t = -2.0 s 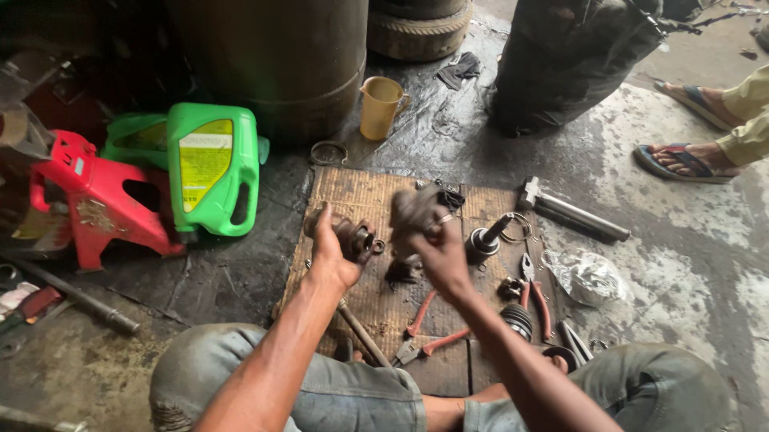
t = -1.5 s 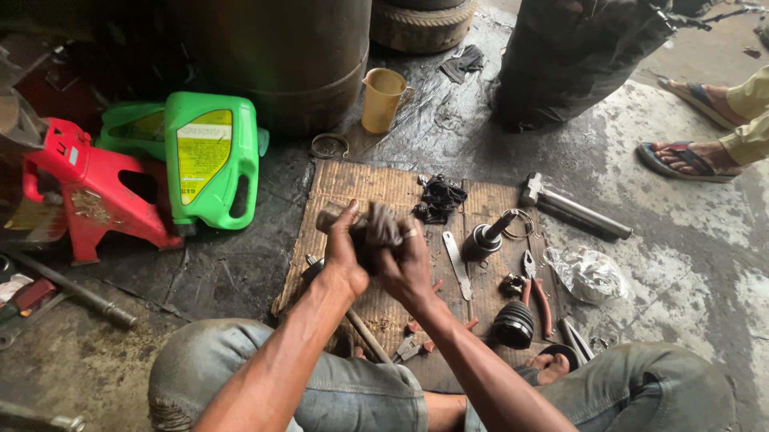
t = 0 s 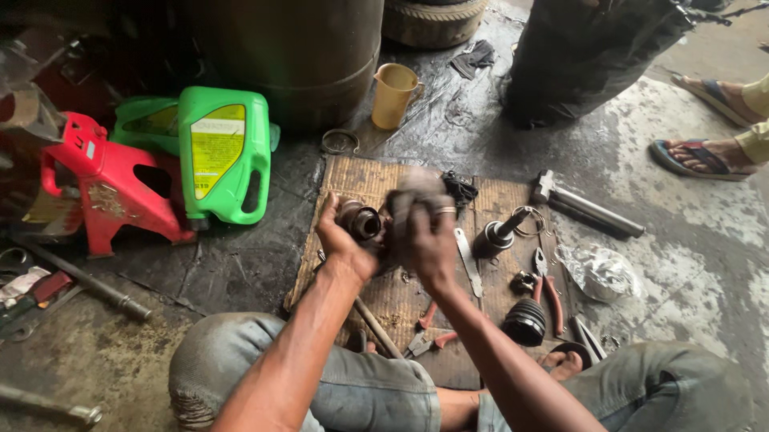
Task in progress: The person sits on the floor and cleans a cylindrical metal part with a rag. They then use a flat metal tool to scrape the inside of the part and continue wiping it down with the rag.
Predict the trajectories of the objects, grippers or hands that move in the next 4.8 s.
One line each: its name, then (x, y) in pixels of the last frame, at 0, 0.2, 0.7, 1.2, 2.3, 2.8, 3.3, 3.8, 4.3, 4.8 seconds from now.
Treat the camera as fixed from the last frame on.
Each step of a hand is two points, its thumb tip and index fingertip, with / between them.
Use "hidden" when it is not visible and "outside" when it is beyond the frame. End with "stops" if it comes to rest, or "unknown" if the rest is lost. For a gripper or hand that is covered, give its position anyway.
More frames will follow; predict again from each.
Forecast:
cylindrical metal joint housing: (361, 222) (351, 220) (363, 232) (380, 234) (371, 222) (369, 219) (373, 216) stops
dirty gray rag: (413, 204) (362, 237) (412, 272) (418, 260) stops
flat metal scraper blade: (469, 262) (469, 262) (469, 262) (475, 240) (504, 212) (462, 236) (470, 230) (475, 226) (480, 219) (482, 216)
left hand: (332, 191)/(347, 208) (335, 200)/(360, 212) (343, 199)/(373, 214) (381, 207)/(385, 217) (356, 201)/(381, 213) (365, 207)/(370, 206) (374, 197)/(377, 208) (370, 195)/(376, 200) (368, 198)/(376, 201) (364, 193)/(372, 196)
right hand: (411, 209)/(414, 199) (364, 251)/(371, 215) (443, 266)/(440, 258) (467, 262)/(477, 261) (471, 229)/(465, 224) (429, 253)/(414, 247) (427, 248)/(419, 239) (431, 246)/(424, 234) stops

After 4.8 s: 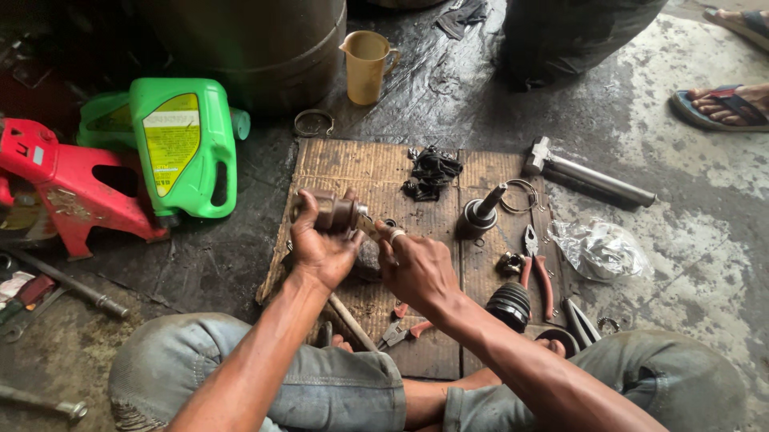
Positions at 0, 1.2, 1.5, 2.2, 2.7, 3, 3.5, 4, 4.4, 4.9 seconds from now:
flat metal scraper blade: (374, 230) (368, 236) (388, 237) (377, 227) (380, 225) (379, 231) (379, 230) (379, 229) (382, 244) (422, 257)
left hand: (304, 194)/(329, 192) (341, 201)/(349, 201) (351, 208)/(351, 205) (354, 211)/(348, 212) (344, 206)/(345, 206) (352, 211)/(352, 210) (347, 203)/(348, 209) (353, 207)/(355, 213) (356, 212)/(357, 211) (362, 220)/(362, 216)
right hand: (385, 247)/(380, 227) (389, 251)/(372, 233) (393, 238)/(384, 225) (391, 240)/(387, 229) (389, 236)/(386, 217) (388, 247)/(386, 228) (398, 257)/(378, 235) (385, 243)/(384, 231) (400, 256)/(383, 247) (405, 235)/(391, 231)

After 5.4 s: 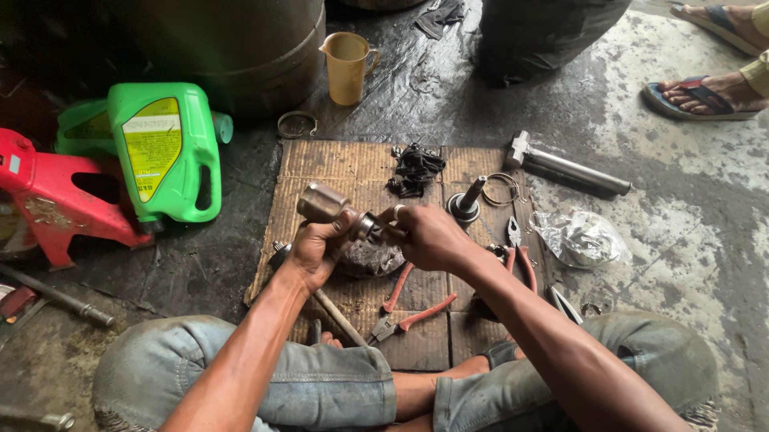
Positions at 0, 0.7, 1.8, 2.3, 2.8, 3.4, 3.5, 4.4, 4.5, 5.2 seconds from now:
cylindrical metal joint housing: (334, 210) (339, 210) (340, 216) (344, 215) (345, 229) (343, 226) (346, 227) (354, 240) (350, 233) (335, 216)
flat metal scraper blade: (383, 228) (374, 249) hidden hidden (371, 224) (367, 219) (369, 219) hidden hidden (377, 229)
left hand: (347, 217)/(348, 215) (348, 218)/(359, 201) (359, 218)/(358, 220) (358, 223)/(353, 227) (344, 206)/(350, 213) (340, 204)/(349, 215) (340, 207)/(350, 217) (359, 219)/(359, 224) (348, 213)/(353, 217) (348, 212)/(351, 211)
right hand: (387, 233)/(378, 224) (384, 253)/(365, 257) (396, 234)/(380, 214) (397, 238)/(385, 224) (398, 229)/(383, 219) (383, 222)/(382, 222) (381, 223)/(388, 230) (389, 228)/(356, 214) (396, 232)/(369, 207) (390, 232)/(381, 224)

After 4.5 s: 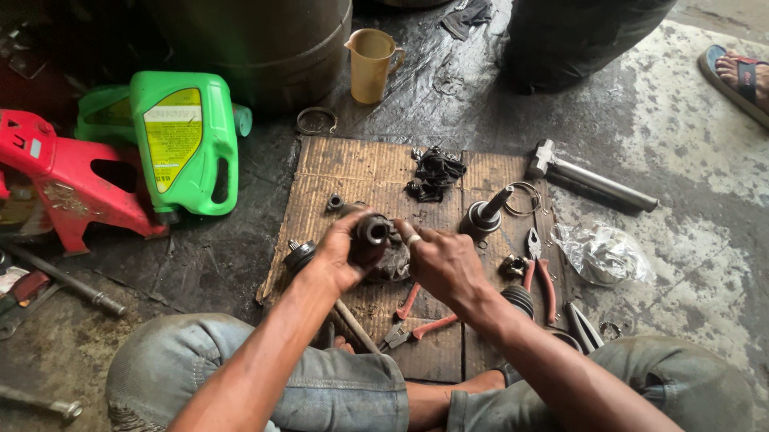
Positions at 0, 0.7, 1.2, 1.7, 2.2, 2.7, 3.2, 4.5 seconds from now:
cylindrical metal joint housing: (369, 234) (355, 216) (364, 212) (361, 213) (359, 215) (359, 218) (358, 215) (349, 233)
flat metal scraper blade: hidden (398, 232) (440, 288) (441, 288) (443, 288) (448, 286) hidden hidden
left hand: (369, 213)/(372, 218) (368, 213)/(371, 212) (375, 220)/(378, 215) (374, 218)/(372, 213) (376, 224)/(378, 221) (374, 235)/(380, 222) (375, 219)/(371, 215) (372, 240)/(349, 242)
right hand: (419, 237)/(394, 210) (412, 236)/(403, 227) (403, 253)/(393, 258) (394, 254)/(394, 263) (391, 241)/(380, 259) (401, 240)/(388, 255) (397, 257)/(401, 264) (453, 270)/(447, 274)

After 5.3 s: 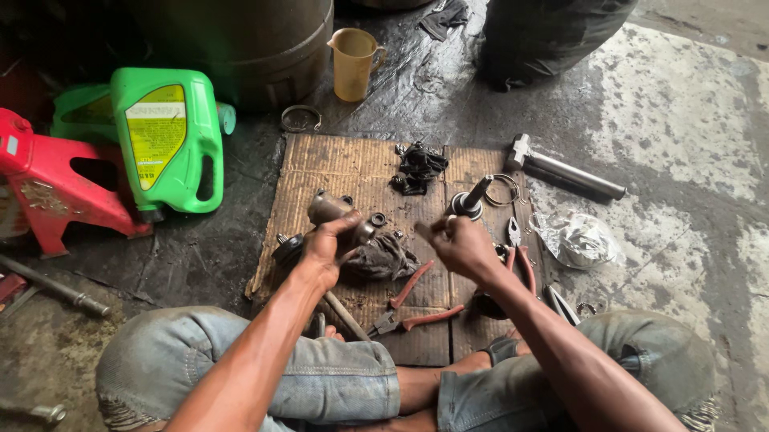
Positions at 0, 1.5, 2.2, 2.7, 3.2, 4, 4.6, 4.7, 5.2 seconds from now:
cylindrical metal joint housing: (339, 217) (342, 212) (344, 212) (343, 212) (343, 212) (362, 226) stops
flat metal scraper blade: (427, 233) hidden (370, 253) (407, 246) (375, 239) (371, 241) (368, 247) (367, 248) (361, 260)
left hand: (356, 217)/(355, 218) (355, 211)/(359, 212) (354, 213)/(357, 214) (357, 214)/(360, 216) (358, 214)/(358, 213) (354, 202)/(373, 225) (357, 203)/(367, 221) stops
right hand: (431, 236)/(426, 234) (411, 233)/(397, 224) (391, 246)/(372, 255) (404, 228)/(384, 246) (381, 250)/(387, 270) (387, 247)/(397, 252) (389, 223)/(400, 235) (390, 229)/(399, 245) (385, 240)/(399, 257)

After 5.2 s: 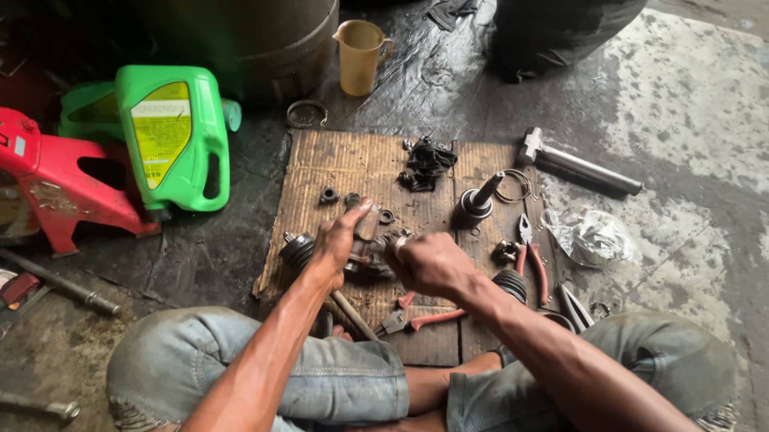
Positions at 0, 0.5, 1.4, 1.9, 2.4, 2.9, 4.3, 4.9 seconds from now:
flat metal scraper blade: (367, 258) (372, 260) (397, 242) (389, 239) (388, 247) (389, 241) (387, 237) hidden
left hand: (366, 203)/(371, 219) (364, 198)/(377, 212) (356, 198)/(377, 218) (335, 191)/(371, 200) (347, 196)/(383, 218) (346, 195)/(376, 215) (322, 198)/(358, 206) (321, 189)/(367, 204)
right hand: (392, 237)/(406, 255) (397, 243)/(408, 250) (415, 253)/(417, 257) (403, 251)/(393, 230) (404, 253)/(385, 252) (399, 256)/(395, 250) (395, 241)/(383, 235) (422, 213)/(419, 211)

